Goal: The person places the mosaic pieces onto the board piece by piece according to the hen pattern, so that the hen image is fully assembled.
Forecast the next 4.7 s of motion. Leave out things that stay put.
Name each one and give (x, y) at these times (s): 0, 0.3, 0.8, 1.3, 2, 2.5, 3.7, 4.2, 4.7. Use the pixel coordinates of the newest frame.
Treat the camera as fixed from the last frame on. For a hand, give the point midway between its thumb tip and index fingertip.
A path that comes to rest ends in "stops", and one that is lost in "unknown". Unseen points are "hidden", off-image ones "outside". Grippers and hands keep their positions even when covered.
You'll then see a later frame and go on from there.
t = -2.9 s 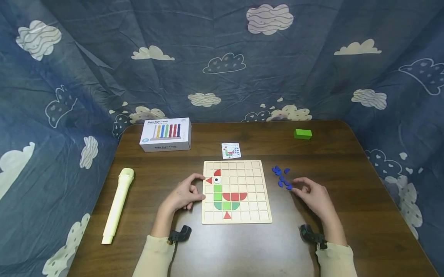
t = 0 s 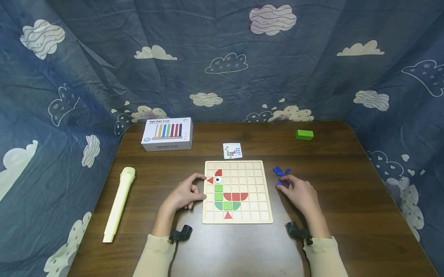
blue semicircle mosaic piece: (280, 183) (279, 183) (269, 182) (250, 187) (245, 188) stops
right hand: (286, 182) (285, 182) (275, 182) (254, 186) (250, 187) (249, 187) (295, 171) (294, 170) (299, 169)

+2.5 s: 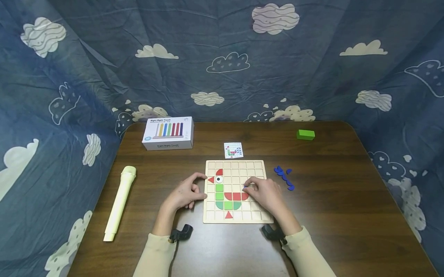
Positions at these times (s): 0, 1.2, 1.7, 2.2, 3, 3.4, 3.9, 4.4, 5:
blue semicircle mosaic piece: (289, 172) (289, 170) (289, 170) (295, 170) (285, 172) (261, 175) (254, 179) stops
right hand: (250, 186) (296, 171) (295, 170) (301, 169) (284, 171) (266, 174) (259, 178) stops

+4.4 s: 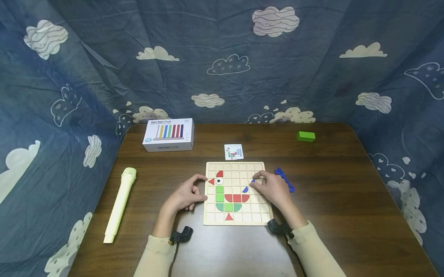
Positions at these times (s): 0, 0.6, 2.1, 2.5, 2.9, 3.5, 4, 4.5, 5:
blue semicircle mosaic piece: (289, 185) (289, 185) (290, 183) (290, 181) (287, 180) (267, 183) (254, 189) stops
right hand: (259, 180) (259, 179) (298, 179) (296, 181) (294, 179) (272, 183) (261, 189) stops

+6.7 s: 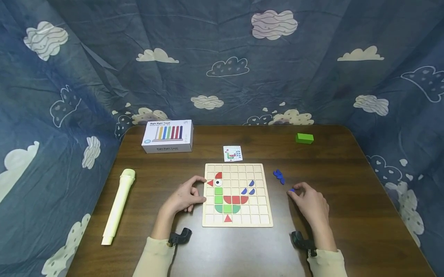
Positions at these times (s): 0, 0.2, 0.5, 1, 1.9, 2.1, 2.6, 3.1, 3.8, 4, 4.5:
blue semicircle mosaic piece: (292, 191) (289, 190) (275, 193) (256, 199) stops
blue semicircle mosaic piece: (282, 182) (282, 182) (282, 182) (282, 182) (282, 182) (282, 182) (283, 181) (286, 181) (263, 181) stops
right hand: (297, 190) (294, 190) (280, 192) (262, 197) (260, 198) (263, 196) (288, 180) (291, 180) (270, 182) (268, 182) (267, 183)

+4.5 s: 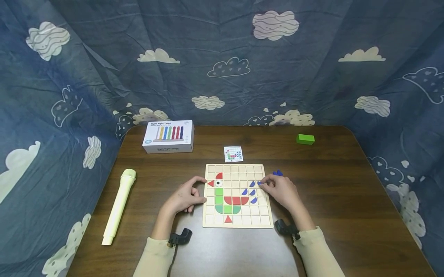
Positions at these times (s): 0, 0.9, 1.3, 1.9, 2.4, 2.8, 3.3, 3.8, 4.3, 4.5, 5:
blue semicircle mosaic piece: hidden (281, 176) (281, 174) (281, 177) (282, 176) (282, 178) (281, 178) (263, 189) (261, 191) stops
right hand: (267, 183) (287, 177) (287, 176) (289, 177) (291, 175) (292, 175) (288, 177) (271, 189) (269, 192) (269, 192) (283, 176)

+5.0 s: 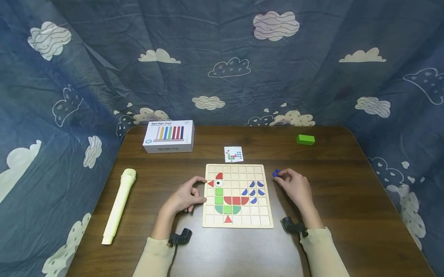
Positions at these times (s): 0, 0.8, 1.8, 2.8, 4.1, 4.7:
blue semicircle mosaic piece: (275, 175) (274, 174) (262, 200) stops
blue semicircle mosaic piece: (277, 171) (277, 171) (277, 171) (277, 171) (277, 172) (274, 183)
right hand: (283, 176) (282, 175) (269, 201) (273, 195) (283, 172) (280, 185)

